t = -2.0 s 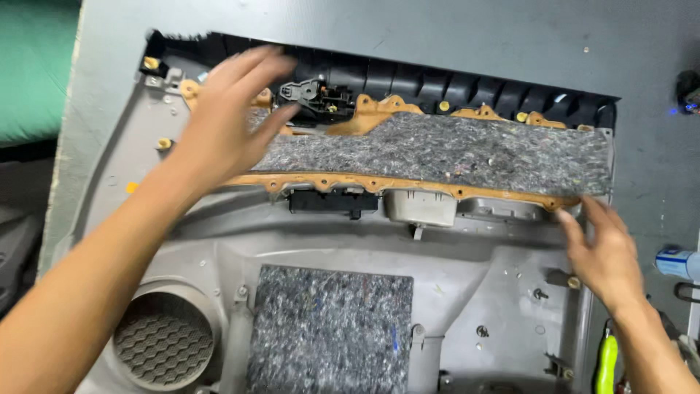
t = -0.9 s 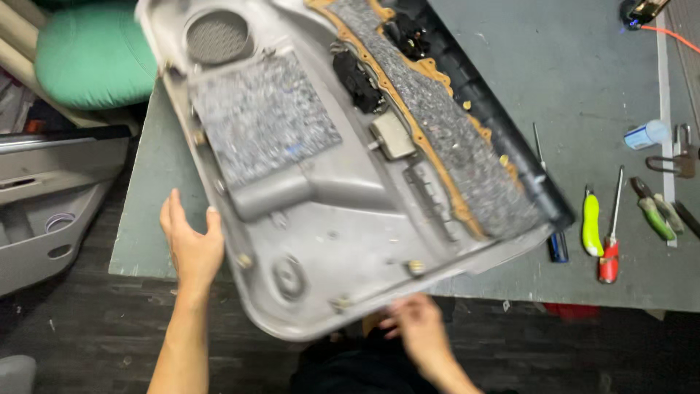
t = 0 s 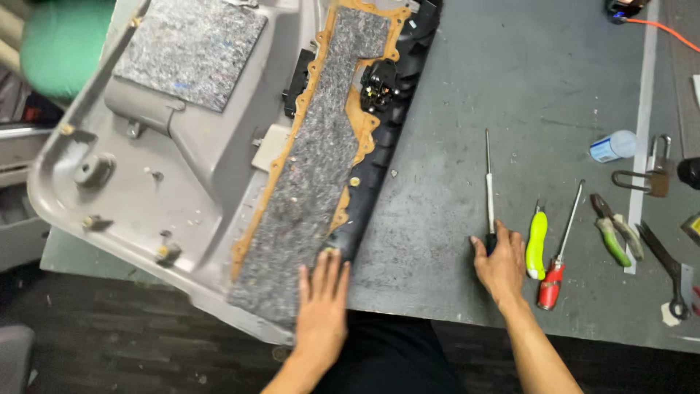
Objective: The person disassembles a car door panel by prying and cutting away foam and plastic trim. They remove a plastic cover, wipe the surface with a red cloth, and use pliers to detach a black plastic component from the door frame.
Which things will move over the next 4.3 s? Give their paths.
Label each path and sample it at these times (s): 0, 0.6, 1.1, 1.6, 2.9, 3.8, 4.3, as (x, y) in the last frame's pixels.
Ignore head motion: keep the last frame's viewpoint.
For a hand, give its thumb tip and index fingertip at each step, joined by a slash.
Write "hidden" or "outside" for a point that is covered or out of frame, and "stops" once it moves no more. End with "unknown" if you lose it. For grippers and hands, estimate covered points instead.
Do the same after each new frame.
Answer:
gray car door panel: (235, 126) (263, 109) (262, 138) (266, 140) (292, 129) (329, 133) (342, 133)
red-handled screwdriver: (559, 257) (559, 257) (559, 257) (559, 257) (453, 250) (447, 250) (445, 243)
blue-and-black-handled screwdriver: (490, 202) (507, 186) stops
left hand: (331, 302)/(342, 258) (166, 263)/(127, 250) (381, 199)/(380, 193) (385, 208)/(386, 203) (377, 230)/(381, 224) (371, 243)/(381, 235) (376, 238)/(381, 229)
right hand: (475, 240)/(499, 220) (530, 228)/(532, 223) (393, 184)/(380, 156) (393, 180)/(378, 161) (476, 270)/(471, 247) (468, 263)/(459, 258) (466, 266)/(462, 251)

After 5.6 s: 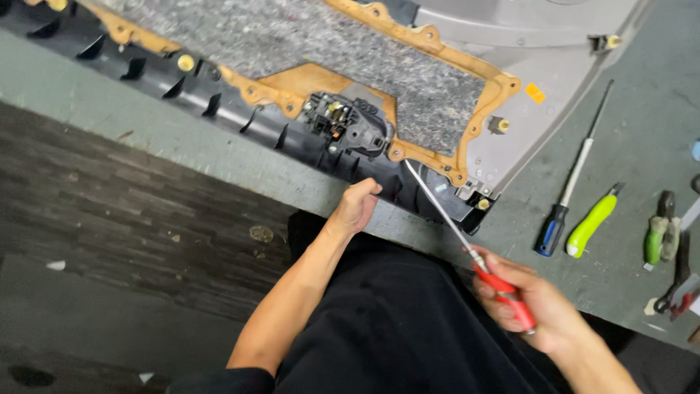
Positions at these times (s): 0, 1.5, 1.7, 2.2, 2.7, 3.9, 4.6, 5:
gray car door panel: (377, 27) (377, 26) (383, 21) (378, 55) (377, 54) (422, 41) (425, 19) (393, 8)
red-handled screwdriver: (476, 257) (572, 251) (572, 220) (546, 208) stops
left hand: (376, 185)/(375, 190) (383, 189)/(382, 176) (376, 192)/(375, 180) (343, 183)/(332, 173) (340, 186)/(329, 177) (342, 155)/(341, 118) (283, 98)/(323, 68) (334, 136)/(335, 121)
right hand: (493, 257)/(467, 249) (562, 282)/(568, 276) (569, 236)/(581, 225) (420, 199)/(443, 174) (426, 183)/(425, 191) (505, 100)/(492, 90) (483, 58)/(473, 47) (456, 106)/(461, 110)

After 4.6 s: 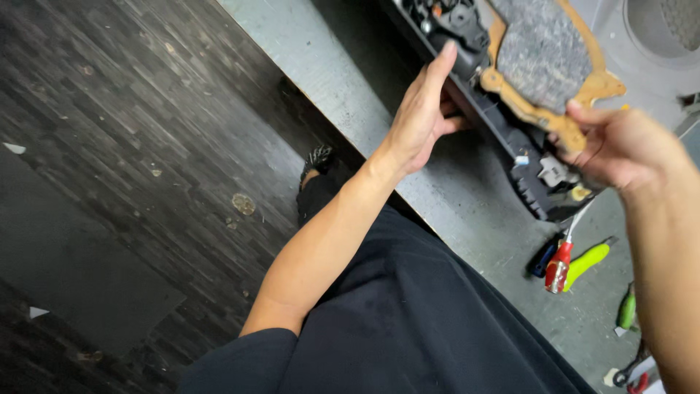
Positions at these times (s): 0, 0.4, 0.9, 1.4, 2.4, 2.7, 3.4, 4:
gray car door panel: (569, 49) (534, 34) (496, 2) outside outside outside (509, 19) (508, 13)
red-handled screwdriver: (567, 243) (567, 243) (567, 243) (567, 243) (567, 243) (567, 243) (570, 242) (503, 168)
left hand: (446, 53)/(469, 51) (425, 121)/(427, 110) (416, 138)/(418, 128) (356, 69)/(353, 40) (406, 90)/(392, 53) (411, 99)/(402, 75) (405, 83)/(411, 78) (409, 83)/(415, 73)
right hand: (576, 105)/(565, 96) (540, 135)/(538, 141) (429, 145)/(454, 118) (440, 147)/(453, 130) (522, 153)/(532, 138) (591, 240)/(595, 238) (563, 257)/(566, 252) (510, 209)/(510, 185)

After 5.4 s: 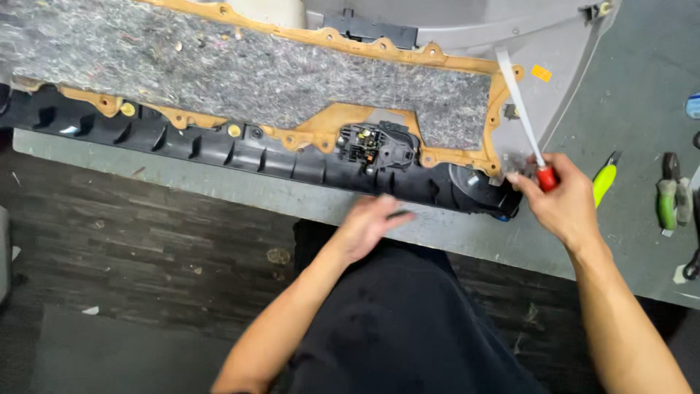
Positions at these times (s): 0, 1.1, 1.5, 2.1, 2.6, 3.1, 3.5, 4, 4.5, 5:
gray car door panel: (339, 27) (383, 42) (396, 49) (377, 41) (367, 45) (330, 37) (339, 20) (324, 25) (320, 26) (330, 23)
red-handled screwdriver: (534, 142) (433, 135) (417, 127) (381, 124) (372, 146) (371, 161) (418, 167) (382, 170) (363, 167) (394, 181)
left hand: (391, 194)/(402, 182) (431, 180)/(428, 162) (453, 179)/(451, 156) (449, 182)/(432, 142) (447, 183)/(433, 148) (428, 180)/(421, 154) (385, 180)/(387, 177) (302, 144)/(304, 129) (307, 144)/(300, 130) (308, 143)/(310, 137)
right hand: (514, 175)/(537, 160) (431, 155)/(443, 138) (448, 135)/(444, 117) (441, 137)/(438, 107) (440, 147)/(432, 125) (426, 164)/(411, 137) (458, 175)/(449, 149) (445, 179)/(435, 154) (426, 157)/(418, 150) (455, 197)/(442, 169)

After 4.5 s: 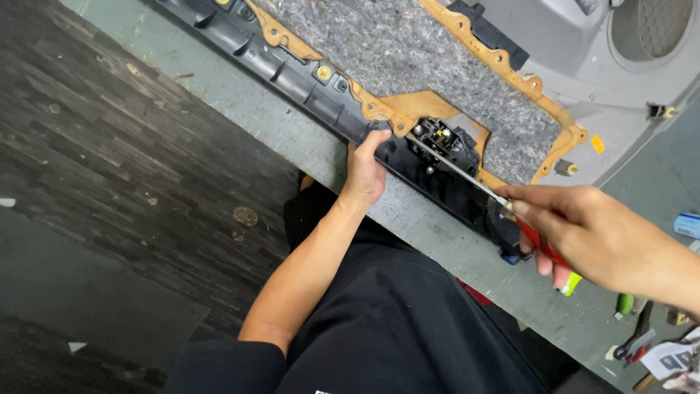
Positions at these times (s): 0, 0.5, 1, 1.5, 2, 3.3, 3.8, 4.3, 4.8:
gray car door panel: (470, 33) (476, 35) (481, 34) (481, 32) (452, 8) outside (361, 26) (367, 45) (378, 25)
red-handled screwdriver: (498, 199) (487, 216) (482, 217) (497, 224) (540, 201) (368, 232) (358, 231) (358, 234) (370, 253)
left hand: (382, 135)/(380, 118) (378, 134)/(382, 129) (371, 133)/(379, 128) (365, 128)/(380, 116) (297, 106)/(336, 82) (308, 82)/(333, 78) (316, 83)/(340, 79) (331, 85)/(342, 83) (278, 98)/(348, 71)
right hand: (522, 210)/(503, 197) (508, 254)/(504, 223) (507, 246)/(493, 222) (528, 241)/(506, 230) (583, 209)/(568, 198) (366, 253)/(373, 233) (341, 249)/(344, 224) (326, 245)/(342, 217) (367, 255)/(357, 217)

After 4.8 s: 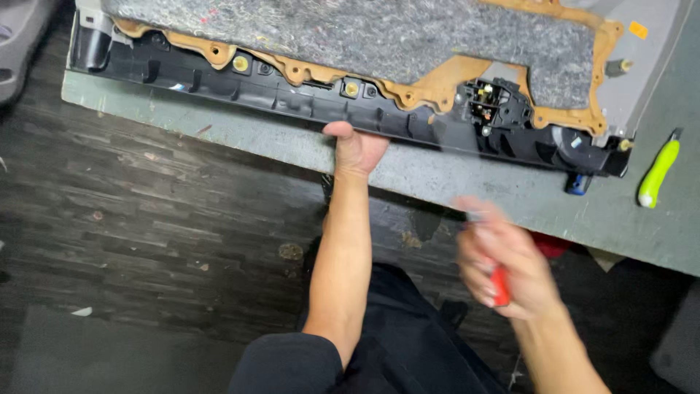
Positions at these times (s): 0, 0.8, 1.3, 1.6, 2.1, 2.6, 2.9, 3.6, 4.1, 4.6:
gray car door panel: (394, 22) outside outside outside outside outside outside outside stops
red-handled screwdriver: (479, 224) (647, 205) (600, 198) (572, 155) stops
left hand: (326, 126)/(371, 75) (358, 94)/(380, 88) (370, 103)/(385, 99) (366, 107)/(378, 103) (352, 90)/(369, 77) (337, 73)/(355, 49) (342, 63)/(356, 51) (340, 64)/(359, 51) (343, 65)/(365, 52) (334, 66)/(348, 58)
right hand: (495, 223)/(463, 196) (623, 209)/(635, 196) (608, 182)/(630, 176) (625, 39)/(624, 32) (417, 81)/(381, 70) (401, 55)/(368, 85) (388, 66)/(374, 83) (386, 80)/(374, 78) (392, 65)/(370, 86) (407, 72)/(393, 88)

